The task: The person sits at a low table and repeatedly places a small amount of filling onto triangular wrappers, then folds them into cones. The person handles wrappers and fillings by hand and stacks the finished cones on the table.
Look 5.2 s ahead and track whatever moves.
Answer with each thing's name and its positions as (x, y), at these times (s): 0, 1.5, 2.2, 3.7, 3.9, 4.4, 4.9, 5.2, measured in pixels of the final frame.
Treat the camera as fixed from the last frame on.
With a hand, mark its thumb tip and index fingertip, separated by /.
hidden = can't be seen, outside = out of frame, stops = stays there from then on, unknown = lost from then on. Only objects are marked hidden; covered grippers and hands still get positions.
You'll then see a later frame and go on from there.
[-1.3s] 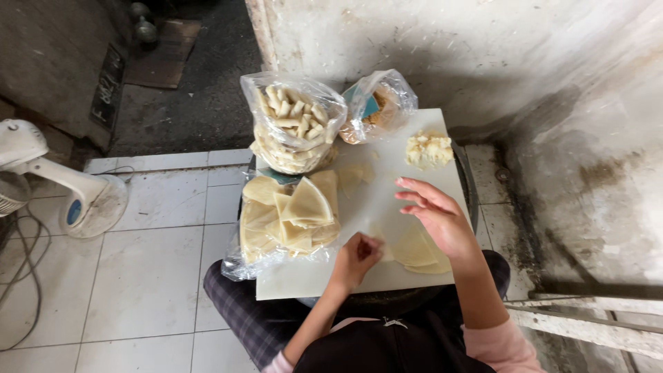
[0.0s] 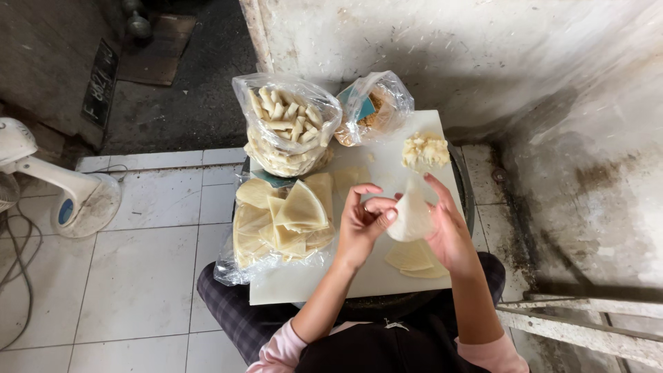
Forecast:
triangular pastry wrapper: (410, 212) (390, 200) (376, 207) (386, 215) stops
white and teal card scoop: (359, 106) (359, 106) (359, 106) (359, 106) (359, 106) (359, 102) (380, 90) (377, 100)
left hand: (392, 212)/(379, 192) (382, 209)/(371, 198) (370, 210)/(359, 196) (367, 210)/(359, 197) (370, 211)/(360, 197) (374, 213)/(363, 198) (376, 213)/(368, 205) (376, 213)/(368, 206)
right hand: (436, 203)/(427, 178) (406, 205)/(431, 182) (392, 197)/(376, 184) (407, 181)/(390, 180) (386, 112)/(384, 107) (364, 99)/(367, 93) (392, 98)/(397, 93) (397, 105)/(395, 100)

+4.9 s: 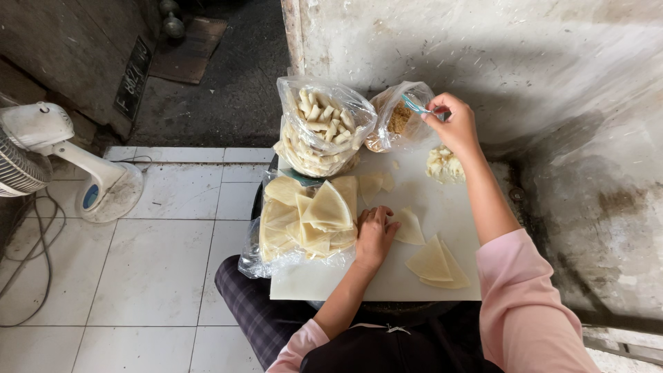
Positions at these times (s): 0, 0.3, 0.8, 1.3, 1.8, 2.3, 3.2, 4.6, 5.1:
white and teal card scoop: (415, 105) (412, 114) (424, 125) (422, 107) (406, 112) (418, 121) (420, 230) (466, 215) (466, 215)
left hand: (397, 225)/(390, 216) (397, 225)/(390, 218) (397, 225)/(390, 218) (396, 225)/(391, 218) (396, 226)/(390, 217) (399, 228)/(390, 214) (392, 234)/(387, 215) (395, 239)/(392, 237) (394, 247)/(396, 237)
right hand: (424, 113)/(429, 109) (429, 121)/(427, 116) (437, 114)/(440, 103) (432, 110)/(431, 111) (413, 115)/(414, 112) (430, 128)/(432, 124) (444, 236)/(440, 228) (407, 247)/(411, 228) (412, 246)/(411, 238)

